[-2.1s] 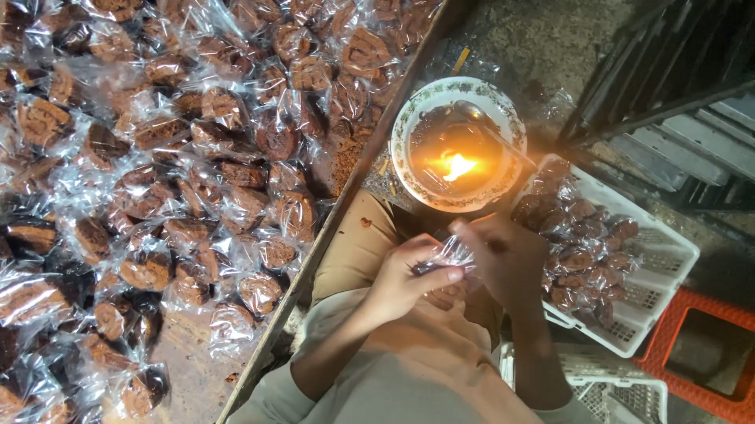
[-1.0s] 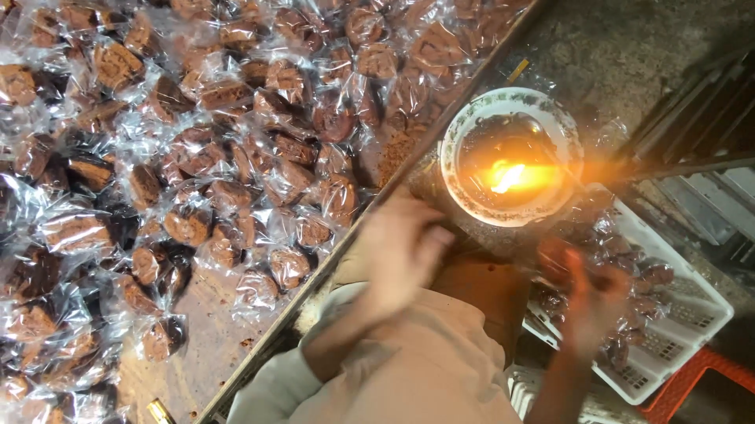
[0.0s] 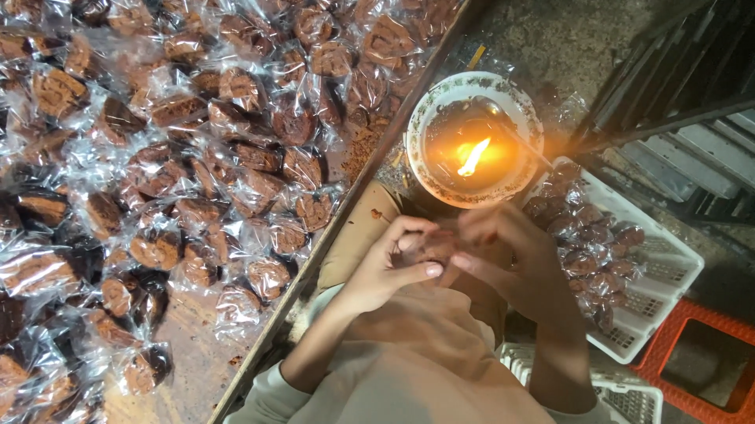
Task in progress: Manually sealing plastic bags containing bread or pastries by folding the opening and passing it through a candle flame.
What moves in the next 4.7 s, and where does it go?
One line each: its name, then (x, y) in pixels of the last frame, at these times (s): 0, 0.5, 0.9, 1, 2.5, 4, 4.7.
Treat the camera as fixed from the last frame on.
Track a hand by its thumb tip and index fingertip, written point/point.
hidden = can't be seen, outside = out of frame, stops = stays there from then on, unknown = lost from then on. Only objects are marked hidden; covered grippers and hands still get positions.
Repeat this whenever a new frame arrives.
bagged brown pastry: (313, 212) (313, 212) (313, 212) (313, 212) (338, 211) (451, 232) hidden
left hand: (443, 273)/(438, 224) (390, 243)/(441, 280) (449, 236)/(449, 234) (445, 226)/(450, 221) (348, 207)/(338, 206) (421, 217)/(440, 224) (308, 180)/(295, 160)
right hand: (443, 259)/(456, 241) (503, 351)/(533, 353) (503, 200)/(504, 211) (439, 232)/(455, 212) (410, 243)/(428, 209) (459, 218)/(468, 241) (549, 234)/(581, 228)

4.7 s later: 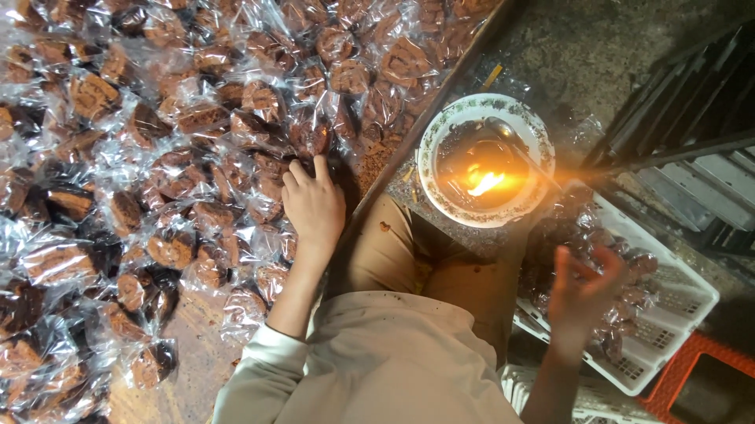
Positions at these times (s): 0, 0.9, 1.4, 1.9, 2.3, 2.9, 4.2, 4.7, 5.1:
bagged brown pastry: (324, 177) (459, 265) (476, 251) (568, 287) hidden hidden hidden hidden hidden
left hand: (327, 184)/(317, 164) (462, 282)/(452, 274) (459, 236)/(433, 211) (513, 288)/(517, 272) (530, 296)/(527, 275) (512, 290)/(514, 284) (418, 193)/(396, 161) (420, 191)/(390, 151) (376, 174)/(358, 162)
right hand: (562, 252)/(595, 249) (477, 232)/(487, 240) (482, 227)/(478, 231) (564, 276)/(568, 293) (555, 257)/(563, 239) (616, 293)/(654, 290) (565, 327)/(575, 314) (615, 327)/(654, 338) (566, 288)/(602, 276)

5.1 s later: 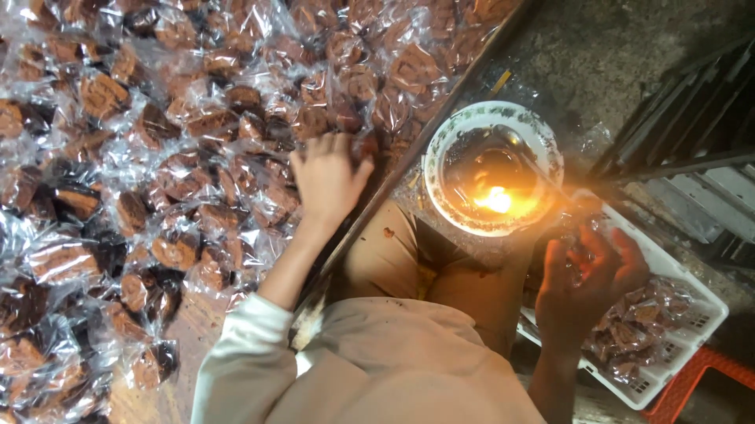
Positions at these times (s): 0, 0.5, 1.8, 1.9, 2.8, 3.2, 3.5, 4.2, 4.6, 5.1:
bagged brown pastry: (352, 146) (426, 231) (441, 213) (441, 216) hidden hidden hidden hidden hidden hidden
bagged dark brown pastry: (295, 182) (295, 182) (295, 182) (295, 182) (430, 225) (446, 241) (432, 216) (461, 235) hidden hidden
bagged brown pastry: hidden (292, 146) (292, 146) (292, 146) (292, 146) (292, 146) (292, 146) (292, 146) (286, 154) (367, 209)
left hand: (366, 156)/(347, 146) (413, 247)/(407, 216) (408, 210)/(425, 215) (423, 210)/(419, 204) (431, 243)/(391, 181) (450, 252)/(435, 245) (429, 204)/(435, 214) (461, 235)/(447, 228) (320, 157)/(293, 120) (365, 192)/(351, 173)
right hand: (553, 244)/(585, 230) (453, 225)/(459, 224) (443, 201)/(446, 207) (453, 208)/(458, 221) (409, 236)/(432, 200) (434, 210)/(446, 209) (424, 232)/(442, 203) (473, 217)/(481, 236) (597, 237)/(635, 250) (405, 235)/(405, 200)

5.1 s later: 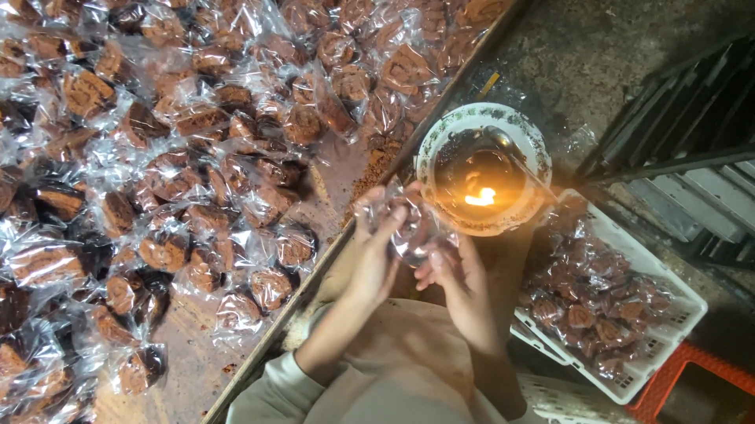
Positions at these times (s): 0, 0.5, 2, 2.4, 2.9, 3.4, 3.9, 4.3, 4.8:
bagged brown pastry: (407, 230) (394, 221) (435, 270) (470, 260) (463, 256) hidden hidden hidden hidden
bagged brown pastry: (250, 132) (250, 132) (250, 132) (250, 132) (250, 132) (250, 132) (252, 141) (356, 181) (432, 235)
left hand: (403, 213)/(391, 193) (396, 216)/(385, 189) (437, 242)/(441, 249) (396, 222)/(396, 217) (437, 235)/(458, 245) (291, 161)/(250, 152) (232, 145)/(223, 139) (327, 175)/(318, 173) (435, 230)/(436, 224)
right hand: (435, 260)/(437, 224) (419, 271)/(420, 246) (439, 271)/(437, 268) (481, 245)/(477, 242) (473, 246)/(474, 256) (631, 288)/(673, 319) (595, 256)/(617, 252) (455, 252)/(473, 228) (471, 238)/(486, 231)

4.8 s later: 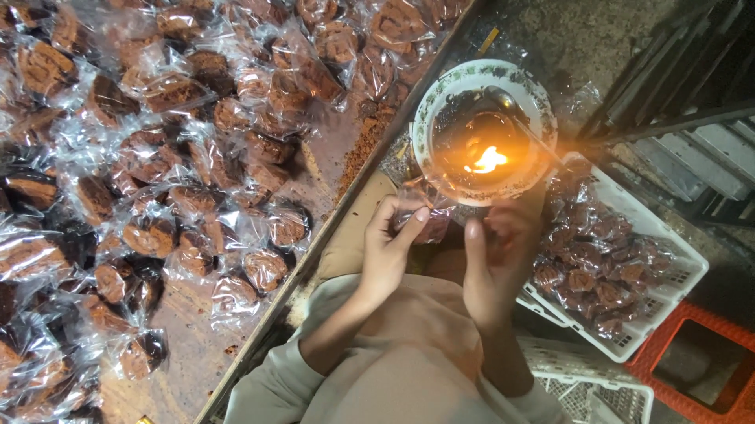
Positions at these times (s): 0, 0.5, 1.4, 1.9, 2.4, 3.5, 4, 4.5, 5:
bagged brown pastry: (427, 219) (457, 224) hidden hidden hidden hidden hidden hidden hidden
bagged brown pastry: (269, 147) (269, 147) (259, 175) (386, 232) (431, 235) (459, 255) (451, 329) (455, 244) (463, 237)
left hand: (431, 214)/(431, 207) (444, 210)/(418, 190) (284, 180)/(225, 175) (356, 231)/(329, 195) (421, 243)/(419, 217) (430, 259)/(419, 231) (440, 290)/(484, 275) (456, 225)/(463, 231) (434, 217)/(453, 226)
right hand: (469, 222)/(484, 213) (466, 213)/(471, 228) (613, 247)/(655, 259) (404, 234)/(410, 204) (429, 256)/(455, 229) (483, 256)/(491, 252) (457, 287)/(447, 271) (454, 245)/(456, 233) (469, 214)/(474, 223)

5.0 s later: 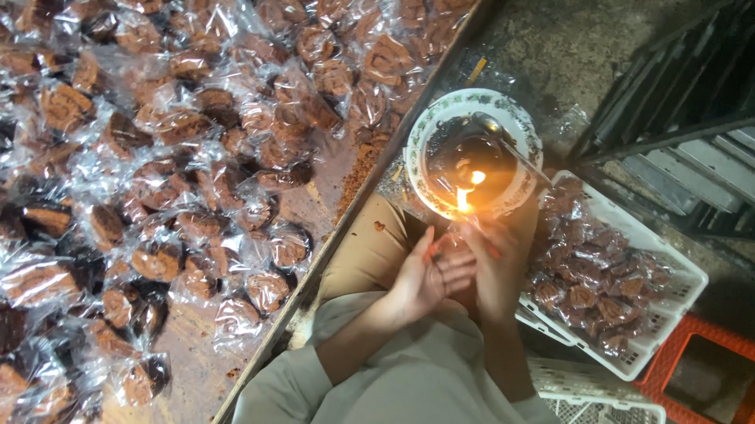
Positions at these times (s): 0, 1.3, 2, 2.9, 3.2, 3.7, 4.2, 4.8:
bagged brown pastry: (283, 177) (437, 240) (451, 241) hidden hidden hidden hidden hidden
bagged brown pastry: (282, 151) (282, 151) (282, 151) (281, 176) (295, 170) (443, 255) (461, 251) (449, 263)
left hand: (427, 227)/(448, 238) (420, 249)/(419, 211) (459, 235)/(459, 232) (308, 177)/(293, 163) (317, 182)/(297, 166) (440, 253)/(425, 232) (453, 269)/(442, 239) (459, 260)/(449, 248)
right hand: (460, 223)/(465, 232) (441, 255)/(458, 236) (448, 246)/(451, 239) (585, 253)/(629, 268) (542, 248)/(562, 237) (446, 249)/(470, 219) (454, 260)/(495, 224) (519, 229)/(523, 231)

